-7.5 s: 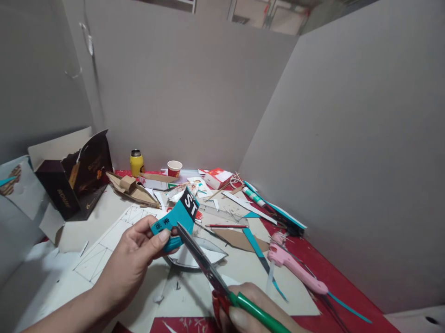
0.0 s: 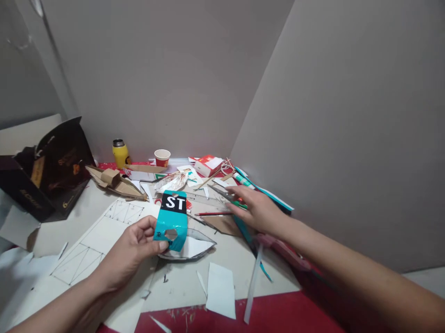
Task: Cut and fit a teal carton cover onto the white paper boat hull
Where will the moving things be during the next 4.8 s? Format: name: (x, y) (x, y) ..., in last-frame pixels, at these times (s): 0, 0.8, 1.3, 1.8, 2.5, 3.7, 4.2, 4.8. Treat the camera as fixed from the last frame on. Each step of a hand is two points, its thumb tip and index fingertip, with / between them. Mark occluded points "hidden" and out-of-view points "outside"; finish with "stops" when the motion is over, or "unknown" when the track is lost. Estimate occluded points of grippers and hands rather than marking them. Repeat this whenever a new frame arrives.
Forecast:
teal and black carton piece: (172, 221) (177, 235) (184, 237) (180, 238) (179, 236) (187, 248) (190, 256) (197, 260)
green and orange scissors: (235, 200) (243, 205) stops
white paper boat hull: (189, 245) (189, 245) (185, 250) (184, 250) (185, 249) (168, 238) (170, 240) (177, 250)
left hand: (171, 243)/(171, 232) (175, 242)/(170, 243) (170, 249)/(171, 254) (170, 250)/(170, 257) (167, 248)/(169, 255) (157, 258)/(172, 263) (158, 259)/(172, 268) (172, 264)/(173, 278)
right hand: (228, 205)/(224, 192) (193, 230)/(194, 233) (196, 231)/(189, 231) (194, 230)/(189, 231) (192, 228)/(190, 230) (202, 233)/(192, 229) (201, 238)/(194, 240) (201, 244)/(198, 249)

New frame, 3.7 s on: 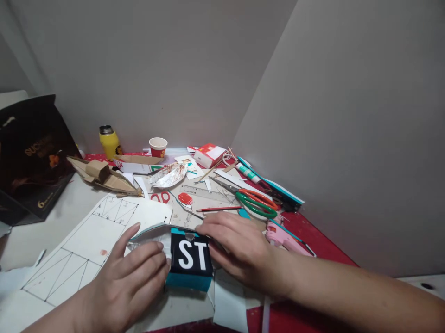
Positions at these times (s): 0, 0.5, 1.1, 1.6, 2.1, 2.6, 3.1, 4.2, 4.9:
teal and black carton piece: (191, 260) (194, 268) (202, 269) (195, 265) (188, 262) (185, 261) (179, 246) (178, 248) (177, 231)
white paper boat hull: (167, 245) (170, 247) (171, 253) (168, 249) (177, 247) (181, 249) (185, 257) (181, 259) (182, 254)
left hand: (153, 273)/(172, 278) (155, 272)/(173, 282) (172, 276)/(174, 294) (174, 275)/(173, 289) (171, 271)/(175, 281) (167, 266)/(173, 271) (158, 256)/(170, 251) (157, 262)/(173, 229) (152, 239)/(162, 215)
right hand: (209, 239)/(197, 235) (208, 246)/(199, 247) (205, 249)/(203, 255) (205, 248)/(205, 253) (209, 255)/(200, 254) (202, 255)/(195, 252) (189, 245)/(190, 241) (188, 244)/(183, 235) unknown

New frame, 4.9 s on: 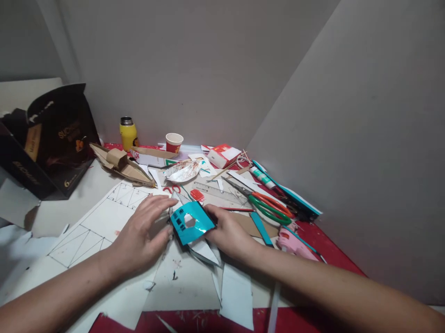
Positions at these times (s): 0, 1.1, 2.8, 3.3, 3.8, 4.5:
teal and black carton piece: (192, 222) (194, 212) (189, 192) (183, 203) (183, 221) (182, 225)
white paper boat hull: (198, 242) (200, 240) (197, 229) stops
pink glue gun: (293, 244) (293, 244) (312, 248) (347, 245) (365, 232) (403, 201)
boat-shaped cardboard cutout: (247, 223) (247, 223) (247, 223) (247, 223) (255, 214) (271, 198)
long teal strip: (262, 229) (262, 229) (262, 229) (262, 229) (300, 241) (436, 284)
left hand: (167, 227)/(178, 205) (191, 216)/(186, 210) (182, 205)/(181, 205) (180, 198)/(167, 201) (186, 221)/(187, 203) (284, 219)/(276, 229)

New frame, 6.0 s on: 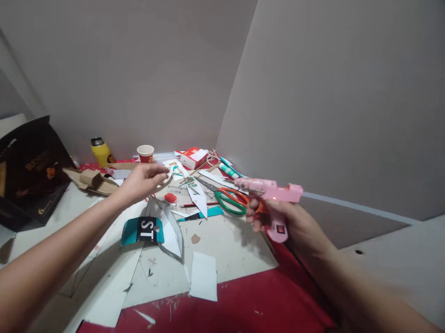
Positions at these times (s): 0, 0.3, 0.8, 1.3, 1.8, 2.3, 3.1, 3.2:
teal and black carton piece: (143, 231) (143, 228) (142, 230) (143, 226) (156, 219) (145, 218) (165, 203) (167, 200)
pink glue gun: (274, 199) (205, 217) (193, 215) (202, 201) (196, 202) (193, 213) (200, 198) (202, 197)
left hand: (172, 177)/(172, 174) (147, 216)/(149, 209) (169, 254)/(178, 244) (140, 242)/(150, 208) (151, 236)/(157, 207) (142, 237)/(147, 207) (174, 216)/(174, 196) (178, 213)/(176, 195)
right hand: (255, 201)/(245, 211) (198, 227)/(190, 231) (185, 223)/(175, 218) (190, 210)/(200, 227) (184, 210)/(188, 224) (185, 222)/(176, 217) (185, 208)/(187, 210) (185, 211)/(185, 208)

